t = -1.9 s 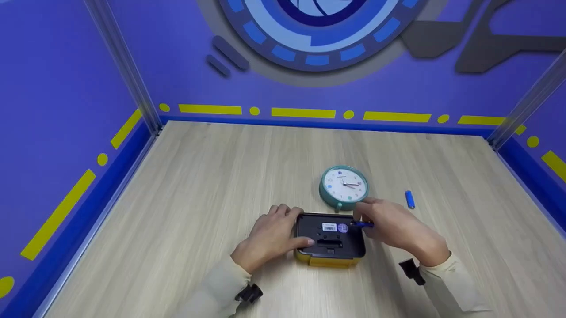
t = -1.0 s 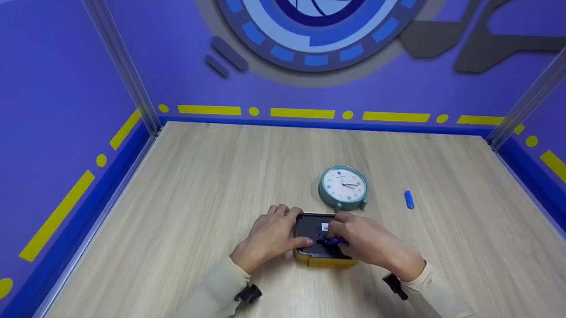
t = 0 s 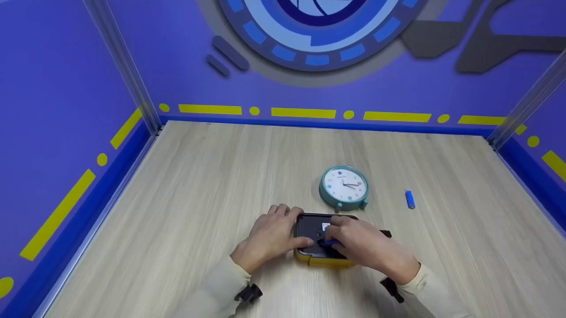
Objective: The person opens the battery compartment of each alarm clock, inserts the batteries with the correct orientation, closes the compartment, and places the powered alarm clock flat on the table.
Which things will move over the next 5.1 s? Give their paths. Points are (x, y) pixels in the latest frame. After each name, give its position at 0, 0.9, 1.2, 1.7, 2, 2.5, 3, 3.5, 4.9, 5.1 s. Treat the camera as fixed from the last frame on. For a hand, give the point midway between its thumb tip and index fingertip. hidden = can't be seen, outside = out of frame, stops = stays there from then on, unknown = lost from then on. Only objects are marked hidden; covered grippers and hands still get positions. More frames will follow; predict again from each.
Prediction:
right hand: (333, 246) (328, 245) (329, 245) (332, 244) (333, 245) (337, 239) (344, 229) (351, 231) (353, 235) (353, 236)

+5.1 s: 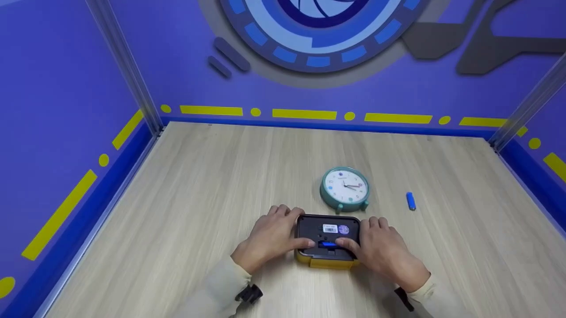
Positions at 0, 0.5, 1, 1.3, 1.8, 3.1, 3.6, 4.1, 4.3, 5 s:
right hand: (354, 237) (353, 238) (353, 238) (354, 238) (356, 238) (382, 235) (380, 235) (380, 232) stops

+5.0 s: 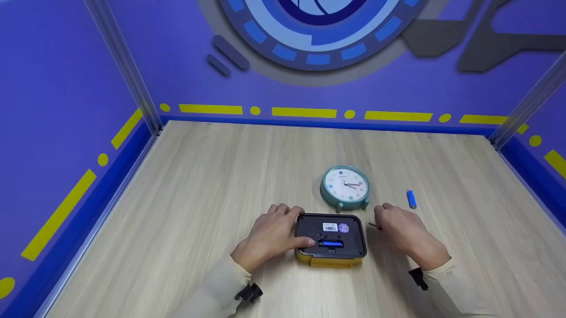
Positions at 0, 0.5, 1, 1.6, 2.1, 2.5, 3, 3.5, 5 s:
black battery cover: (376, 226) (374, 224) (369, 223) (346, 229) (332, 236) (327, 240) (326, 242) (325, 242) (330, 243)
right hand: (382, 229) (381, 229) (378, 229) (356, 233) (345, 240) (335, 246) (334, 248) (334, 248) (344, 234)

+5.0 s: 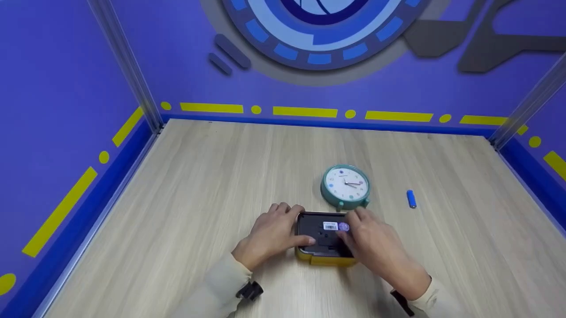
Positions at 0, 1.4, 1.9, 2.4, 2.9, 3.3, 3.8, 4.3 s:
right hand: (344, 233) (351, 239) (350, 239) (352, 239) (364, 231) stops

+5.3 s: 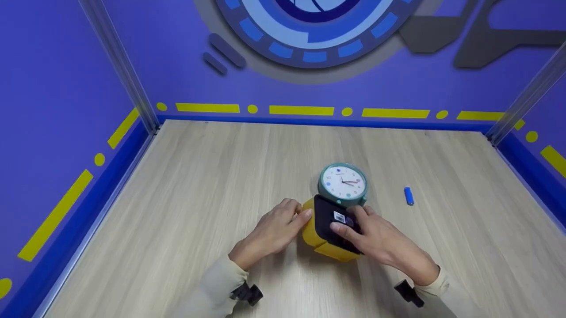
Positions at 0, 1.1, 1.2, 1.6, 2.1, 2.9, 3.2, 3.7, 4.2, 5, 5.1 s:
yellow rectangular alarm clock: (333, 230) (329, 225) (329, 225) (330, 226) (335, 226) (341, 225) (343, 225) (347, 225) stops
left hand: (310, 216) (324, 215) (324, 216) (324, 219) (325, 222) (324, 238) stops
right hand: (343, 221) (342, 216) (342, 217) (342, 216) (344, 211) (357, 210) (359, 214) (372, 217) (379, 217) (381, 220) (382, 221)

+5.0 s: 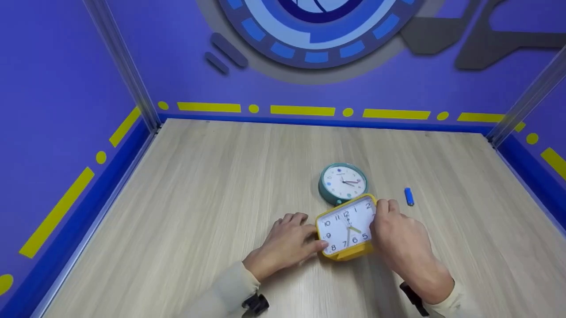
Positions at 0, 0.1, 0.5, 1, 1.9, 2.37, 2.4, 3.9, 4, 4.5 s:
yellow rectangular alarm clock: (348, 227) (349, 227) (347, 230) (342, 232) (333, 234) (332, 235) (332, 234) (292, 223) (289, 220) (273, 205)
left hand: (325, 240) (325, 241) (323, 240) (318, 239) (307, 236) (306, 233) (306, 232) (266, 216) (264, 214) (248, 200)
right hand: (381, 221) (382, 221) (381, 224) (381, 230) (367, 237) (368, 237) (368, 237) (327, 227) (323, 223) (305, 207)

